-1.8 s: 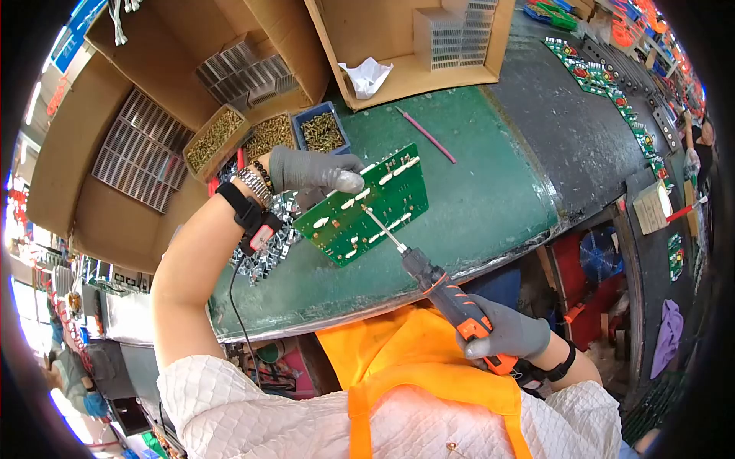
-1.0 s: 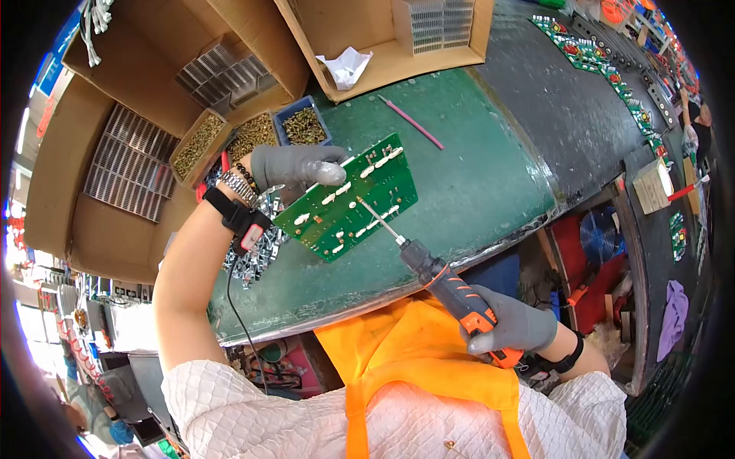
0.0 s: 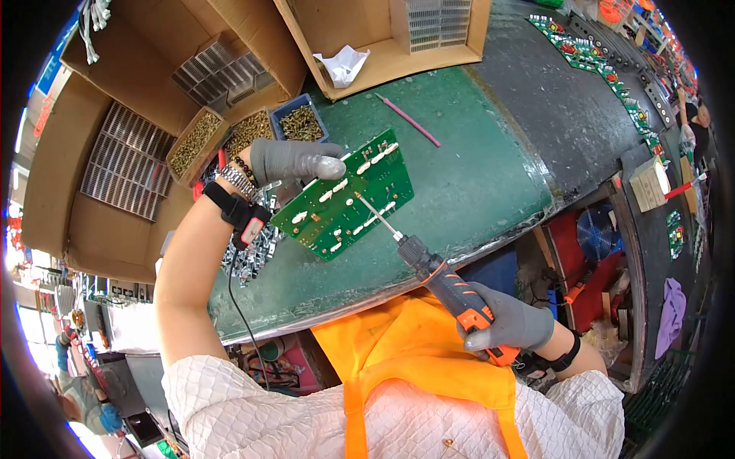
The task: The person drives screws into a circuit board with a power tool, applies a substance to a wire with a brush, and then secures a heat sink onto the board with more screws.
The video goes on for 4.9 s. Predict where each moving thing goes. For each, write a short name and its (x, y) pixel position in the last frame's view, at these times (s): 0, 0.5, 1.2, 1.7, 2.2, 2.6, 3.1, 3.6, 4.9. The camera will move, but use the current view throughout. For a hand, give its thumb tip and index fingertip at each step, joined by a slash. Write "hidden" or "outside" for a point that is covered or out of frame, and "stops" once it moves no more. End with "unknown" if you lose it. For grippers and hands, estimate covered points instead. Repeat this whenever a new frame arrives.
orange and black power screwdriver: (454, 294) (454, 295) (453, 297) (451, 295) (451, 297) (450, 290) (448, 294) (441, 293) (394, 302)
left hand: (339, 166)/(355, 173) (339, 165)/(355, 174) (337, 168)/(347, 178) (336, 171)/(346, 186) (340, 170)/(356, 176) (340, 167)/(354, 172) (339, 172)/(354, 173) (342, 173)/(350, 174) (253, 147)/(253, 142)
right hand: (466, 347)/(451, 299) (466, 347)/(449, 297) (465, 348)/(449, 303) (465, 348)/(449, 301) (465, 349)/(447, 301) (462, 344)/(445, 294) (459, 352)/(457, 334) (451, 354)/(435, 326) (469, 376)/(441, 324)

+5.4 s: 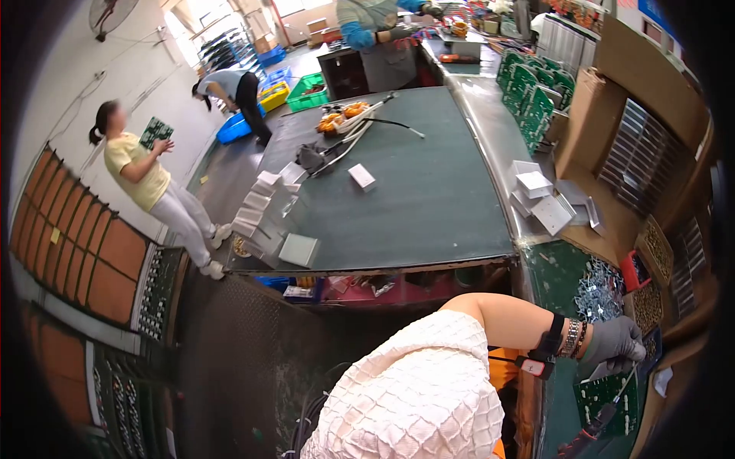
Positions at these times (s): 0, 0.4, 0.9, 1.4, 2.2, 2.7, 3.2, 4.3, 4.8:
green circuit board: (606, 403) (606, 403) (606, 403) (608, 404) (611, 413) (604, 434) (605, 403) (607, 397) (607, 397)

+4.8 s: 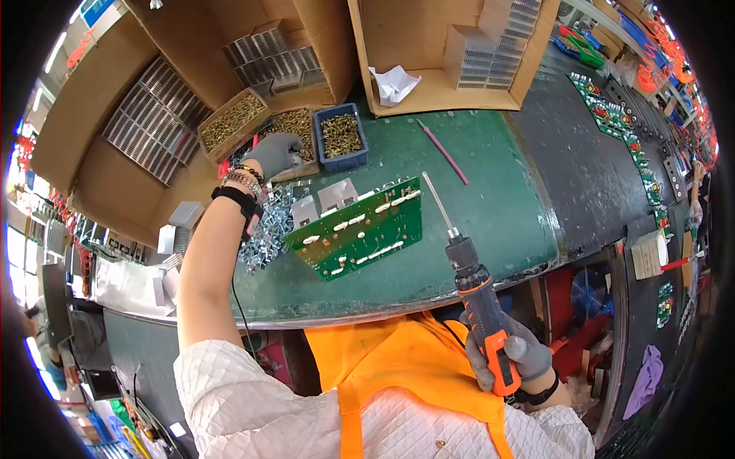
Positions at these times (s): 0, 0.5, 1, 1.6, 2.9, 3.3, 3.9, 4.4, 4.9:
orange and black power screwdriver: (482, 308) (481, 327) (448, 336) (429, 337) (442, 323) (469, 321) (459, 323) stops
green circuit board: (359, 232) (359, 232) (359, 232) (359, 232) (359, 232) (359, 232) (359, 232) (383, 227) (366, 235)
aluminium heat sink: hidden hidden hidden hidden hidden (283, 124) (369, 172) hidden hidden
small brass screw: hidden hidden (337, 199) (311, 241) (359, 198) (404, 204) (398, 216) (421, 220) (412, 218)
left hand: (297, 157)/(300, 146) (290, 143)/(285, 136) (325, 196)/(336, 189) (302, 218)/(319, 239) (190, 206)/(194, 185) (255, 121)/(263, 90) (380, 165)/(395, 157) (419, 154)/(403, 166) (402, 179)/(406, 157)
right hand: (515, 342)/(470, 319) (513, 363)/(469, 334) (455, 397)/(435, 334) (435, 395)/(426, 333) (448, 381)/(436, 320) (472, 372)/(460, 316) (462, 370)/(453, 325) (457, 362)/(441, 318) (459, 372)/(441, 321)

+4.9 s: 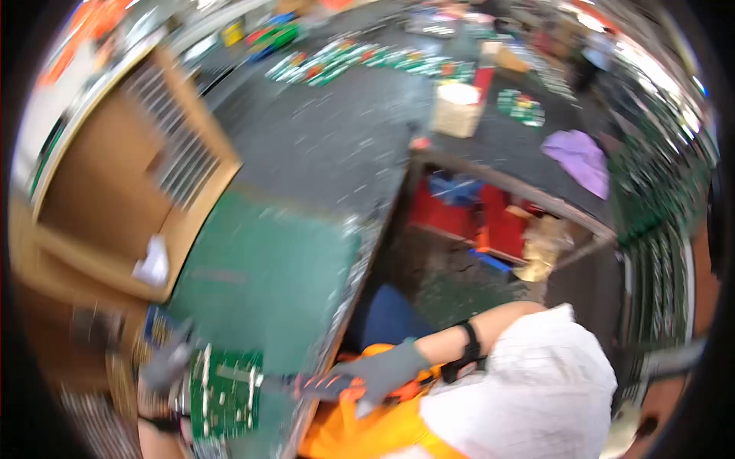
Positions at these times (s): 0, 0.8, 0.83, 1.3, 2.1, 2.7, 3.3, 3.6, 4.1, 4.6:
orange and black power screwdriver: (327, 387) (333, 381) (335, 380) (335, 368) (311, 380) (299, 387) (319, 381) (324, 395) (323, 405) (325, 414)
small brass screw: (220, 367) (223, 364) (223, 362) (223, 348) (208, 352) (201, 355) hidden hidden hidden hidden
left hand: (190, 352)/(190, 323) (205, 351)/(211, 339) (204, 350)/(210, 339) (204, 350)/(210, 336) (209, 352)/(211, 337) (208, 359)/(209, 336) (162, 370)/(159, 362) (152, 372)/(148, 369) (141, 378)/(136, 373) (189, 424)/(179, 412)
right hand: (364, 417)/(326, 390) (365, 413)/(339, 381) (366, 412)/(340, 380) (366, 403)/(341, 367) (349, 420)/(343, 400) (335, 427)/(337, 409) (366, 417)/(336, 386) (375, 429)/(336, 397) (372, 440)/(331, 403) (374, 452)/(333, 408)

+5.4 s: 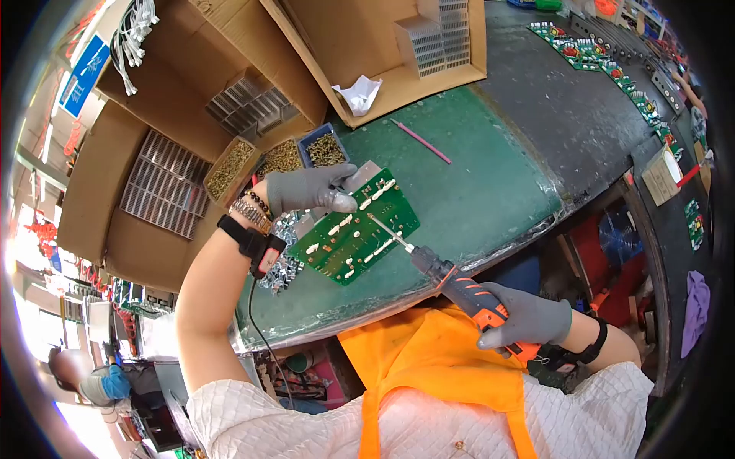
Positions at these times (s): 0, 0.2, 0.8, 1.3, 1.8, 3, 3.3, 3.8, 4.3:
orange and black power screwdriver: (469, 296) (463, 292) (438, 303) (434, 305) (438, 308) (463, 292) (479, 277) (446, 315) (443, 340)
green circuit board: (357, 229) (357, 228) (355, 229) (354, 231) (356, 231) (374, 219) stops
aluminium heat sink: (363, 176) (363, 176) (361, 177) (359, 178) (358, 178) (392, 198) stops
small brass screw: (371, 216) (368, 214) (359, 211) (353, 215) (356, 217) hidden hidden hidden hidden
small silver metal clip: hidden hidden hidden hidden hidden hidden hidden (320, 284) (339, 288)
left hand: (353, 208)/(359, 173) (354, 207)/(369, 177) (353, 206)/(372, 181) (353, 207)/(367, 182) (353, 207)/(366, 185) (313, 254)/(307, 247) (306, 256)/(305, 253) (317, 289)/(319, 275) (337, 294)/(335, 282)
right hand: (480, 345)/(468, 303) (474, 341)/(464, 305) (446, 351)/(448, 340) (445, 346)/(448, 349) (451, 350)/(435, 333) (496, 313)/(460, 300) (512, 278)/(470, 292) (468, 364)/(450, 311) (456, 384)/(448, 332)

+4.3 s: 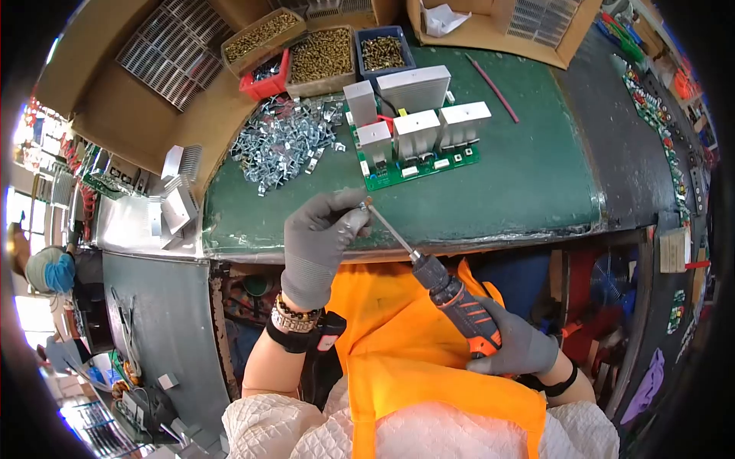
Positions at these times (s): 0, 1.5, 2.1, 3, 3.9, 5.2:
orange and black power screwdriver: (464, 312) (464, 311) (470, 312) (469, 309) (472, 272) (455, 273)
small silver metal clip: (365, 204) (374, 195) (402, 191) (410, 183) (422, 158) (419, 156)
left hand: (359, 212)/(361, 195) (366, 203)/(368, 189) (394, 196)/(398, 185) (402, 190)/(406, 177) (400, 171)/(429, 106) (406, 154)/(430, 104)
right hand: (467, 371)/(468, 304) (466, 369)/(467, 304) (472, 367)/(466, 313) (471, 368)/(466, 312) (468, 326)/(469, 277) (444, 323)/(450, 277)

